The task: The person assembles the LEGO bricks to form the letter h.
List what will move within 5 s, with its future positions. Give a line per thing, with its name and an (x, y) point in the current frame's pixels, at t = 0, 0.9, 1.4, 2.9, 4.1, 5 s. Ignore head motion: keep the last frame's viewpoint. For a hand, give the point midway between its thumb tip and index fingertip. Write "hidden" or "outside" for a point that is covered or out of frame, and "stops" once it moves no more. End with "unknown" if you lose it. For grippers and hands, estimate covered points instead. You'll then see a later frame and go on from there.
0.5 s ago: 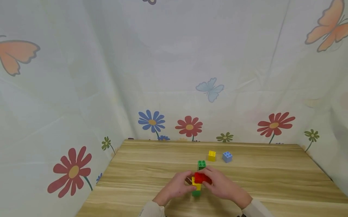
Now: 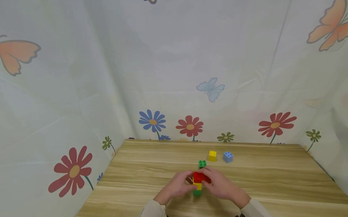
right hand: (194, 176) (194, 176) (194, 177) (194, 177) (193, 178) (202, 174)

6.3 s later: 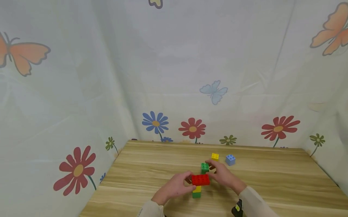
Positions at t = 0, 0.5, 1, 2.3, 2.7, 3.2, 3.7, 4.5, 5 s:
green and blue brick stack: (205, 169) (207, 170) (210, 177) (213, 184) (211, 186) stops
left hand: (193, 181) (194, 180) (197, 178) (203, 178) (203, 178) (204, 177) stops
right hand: (201, 166) (202, 168) (204, 172) (207, 179) (206, 180) stops

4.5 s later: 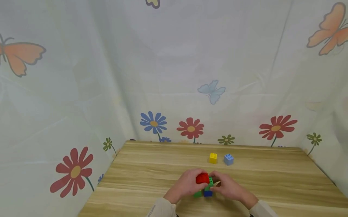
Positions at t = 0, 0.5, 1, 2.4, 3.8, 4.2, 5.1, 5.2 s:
yellow and green brick stack: (197, 193) (197, 193) (197, 193) (197, 193) (198, 185) stops
left hand: (204, 177) (204, 177) (204, 177) (203, 178) (195, 175) stops
right hand: (203, 181) (203, 181) (203, 181) (203, 181) (213, 171) (217, 162) (221, 155) (222, 156)

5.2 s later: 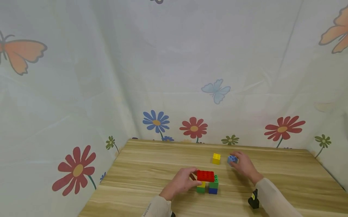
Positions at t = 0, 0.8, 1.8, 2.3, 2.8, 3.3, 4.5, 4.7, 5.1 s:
light blue square brick: (232, 160) (232, 161) (230, 168) (227, 169) (223, 168) (220, 167) (207, 170) stops
right hand: (225, 156) (225, 159) (223, 165) (221, 167) (216, 166) (212, 164) (200, 167) stops

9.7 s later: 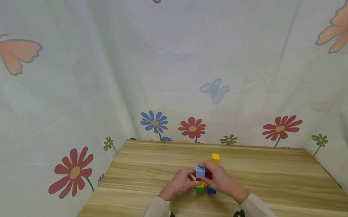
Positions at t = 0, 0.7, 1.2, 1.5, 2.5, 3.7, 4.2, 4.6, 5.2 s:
right hand: (195, 171) (195, 170) (196, 170) (196, 170) (206, 163) (212, 159) stops

